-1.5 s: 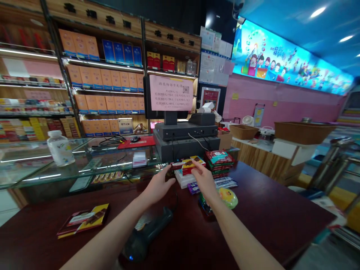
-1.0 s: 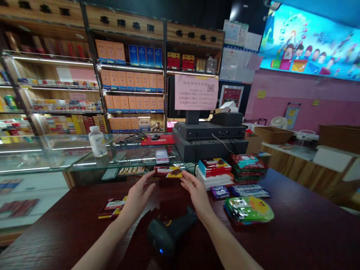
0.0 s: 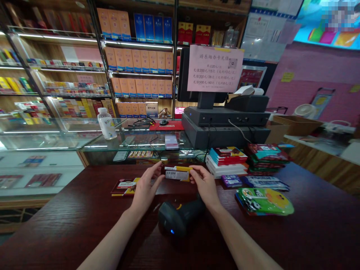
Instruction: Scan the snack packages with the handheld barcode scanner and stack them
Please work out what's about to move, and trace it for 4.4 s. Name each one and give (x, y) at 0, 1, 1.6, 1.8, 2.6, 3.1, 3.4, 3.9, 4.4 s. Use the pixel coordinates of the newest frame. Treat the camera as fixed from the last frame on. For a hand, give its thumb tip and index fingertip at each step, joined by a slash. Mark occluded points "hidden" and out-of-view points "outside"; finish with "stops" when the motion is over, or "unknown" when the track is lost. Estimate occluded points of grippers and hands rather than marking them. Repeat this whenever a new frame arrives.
maroon and yellow chocolate bar: (176, 173) (172, 177) (156, 170) (154, 169) (155, 170) (155, 170) (155, 169) (161, 172) (176, 181)
black handheld barcode scanner: (178, 217) (178, 217) (179, 216) (179, 216) (180, 190) (181, 194) (177, 210) stops
left hand: (162, 175)/(161, 162) (162, 185)/(164, 164) (150, 179)/(149, 162) (149, 178)/(148, 161) (151, 178)/(150, 161) (150, 178)/(149, 161) (150, 178)/(147, 160) (154, 181)/(152, 162) (164, 187)/(167, 168)
right hand: (191, 169)/(189, 168) (188, 176)/(186, 163) (201, 224)/(184, 194) (195, 223)/(176, 200) (187, 202)/(181, 187) (187, 207)/(181, 189) (188, 224)/(177, 202) (192, 215)/(176, 196) (190, 176)/(185, 174)

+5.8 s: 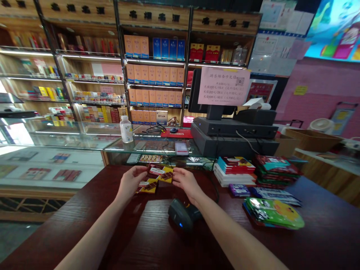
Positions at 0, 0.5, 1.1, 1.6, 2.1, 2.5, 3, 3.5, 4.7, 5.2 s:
maroon and yellow chocolate bar: (160, 173) (146, 181) (143, 184) (144, 184) (142, 183) stops
maroon and yellow chocolate bar: (235, 161) (235, 161) (235, 161) (235, 161) (235, 161) (235, 161) (235, 161) (236, 161) (215, 167) (190, 169)
left hand: (150, 172)/(147, 170) (134, 181)/(133, 179) (131, 184)/(131, 182) (131, 182)/(131, 181) (152, 176)/(151, 174) (182, 172)/(182, 170) (215, 171)/(215, 165) (233, 171)/(224, 154) unknown
right hand: (173, 176)/(172, 170) (159, 176)/(158, 176) (157, 176)/(156, 177) (160, 175)/(159, 176) (180, 175)/(176, 174) (206, 173)/(202, 170) (240, 168)/(235, 165) (250, 168)/(247, 154) (231, 179)/(227, 165) (204, 177)/(202, 169)

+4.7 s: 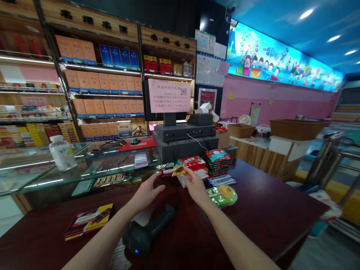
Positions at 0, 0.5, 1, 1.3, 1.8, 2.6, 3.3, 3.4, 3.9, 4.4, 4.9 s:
maroon and yellow chocolate bar: (173, 172) (148, 181) (140, 192) (143, 195) (142, 199) (120, 193) (122, 191) (121, 191) (122, 191) (121, 192) (115, 188)
black handheld barcode scanner: (147, 232) (147, 232) (147, 232) (147, 232) (147, 232) (149, 235) (145, 211) (144, 211) (143, 212) (143, 215) (145, 231)
right hand: (186, 179)/(182, 167) (161, 186)/(159, 178) (153, 188)/(151, 187) (156, 185)/(155, 185) (155, 186)/(153, 186) (161, 237)/(143, 219) (149, 222)/(143, 205) (148, 223)/(143, 206) (148, 223)/(143, 207) (150, 225)/(143, 209) (158, 235)/(145, 222)

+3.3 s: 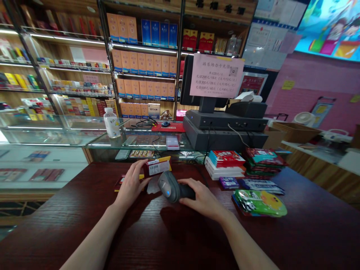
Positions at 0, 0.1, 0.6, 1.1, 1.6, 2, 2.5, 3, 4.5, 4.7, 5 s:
maroon and yellow chocolate bar: (157, 167) (157, 166) (158, 167) (156, 167) (152, 162) (153, 162) (164, 171) (167, 172) (161, 161) (160, 165) (162, 165)
black handheld barcode scanner: (175, 189) (175, 190) (175, 190) (175, 193) (176, 207) stops
left hand: (150, 176)/(148, 160) (150, 176)/(148, 161) (150, 176)/(148, 161) (149, 176)/(147, 160) (144, 173)/(139, 158) (145, 173)/(138, 158) (154, 180)/(153, 163) (156, 181)/(157, 163) (147, 169)/(145, 159) (145, 166)/(145, 164) (148, 168)/(146, 165)
right hand: (182, 202)/(177, 184) (181, 202)/(177, 185) (181, 202)/(177, 186) (183, 204)/(177, 188) (189, 216)/(176, 200) (191, 219)/(177, 197) (189, 179)/(186, 166) (183, 179)/(180, 166) (174, 171)/(173, 159) (174, 170)/(173, 162) (175, 171)/(175, 165)

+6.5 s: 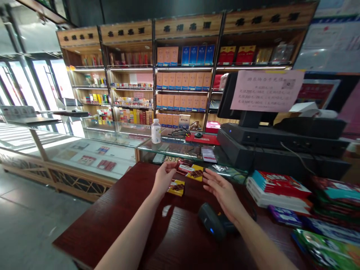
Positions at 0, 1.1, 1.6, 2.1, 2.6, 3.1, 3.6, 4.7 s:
maroon and yellow chocolate bar: (190, 170) (173, 183) (173, 183) (172, 183) (172, 183) (171, 183) (171, 183) (175, 182)
left hand: (176, 170)/(175, 165) (163, 183)/(161, 177) (162, 184)/(163, 178) (158, 183)/(159, 177) (159, 184)/(160, 179) (158, 184)/(159, 178) (159, 183)/(160, 178) (189, 179)/(189, 175)
right hand: (207, 179)/(206, 170) (179, 184)/(179, 178) (185, 188)/(183, 184) (184, 186)/(181, 183) (184, 186)/(182, 184) (181, 186)/(179, 183) (181, 186)/(180, 184) (217, 188)/(210, 182)

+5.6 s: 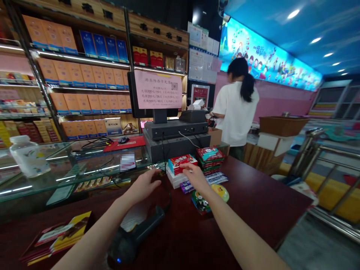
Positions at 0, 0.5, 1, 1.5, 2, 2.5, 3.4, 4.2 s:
red snack packet with blue ends: (183, 163) (183, 164) (182, 165) (170, 171) (132, 182) (125, 189) (128, 201) (127, 202)
left hand: (160, 182)/(163, 173) (176, 176)/(175, 162) unknown
right hand: (184, 171)/(179, 167) (193, 166)/(191, 157) (192, 167)/(190, 158) (181, 174)/(179, 165) (152, 191)/(148, 178) (147, 198)/(143, 185) (147, 190)/(145, 185) (145, 188)/(145, 183)

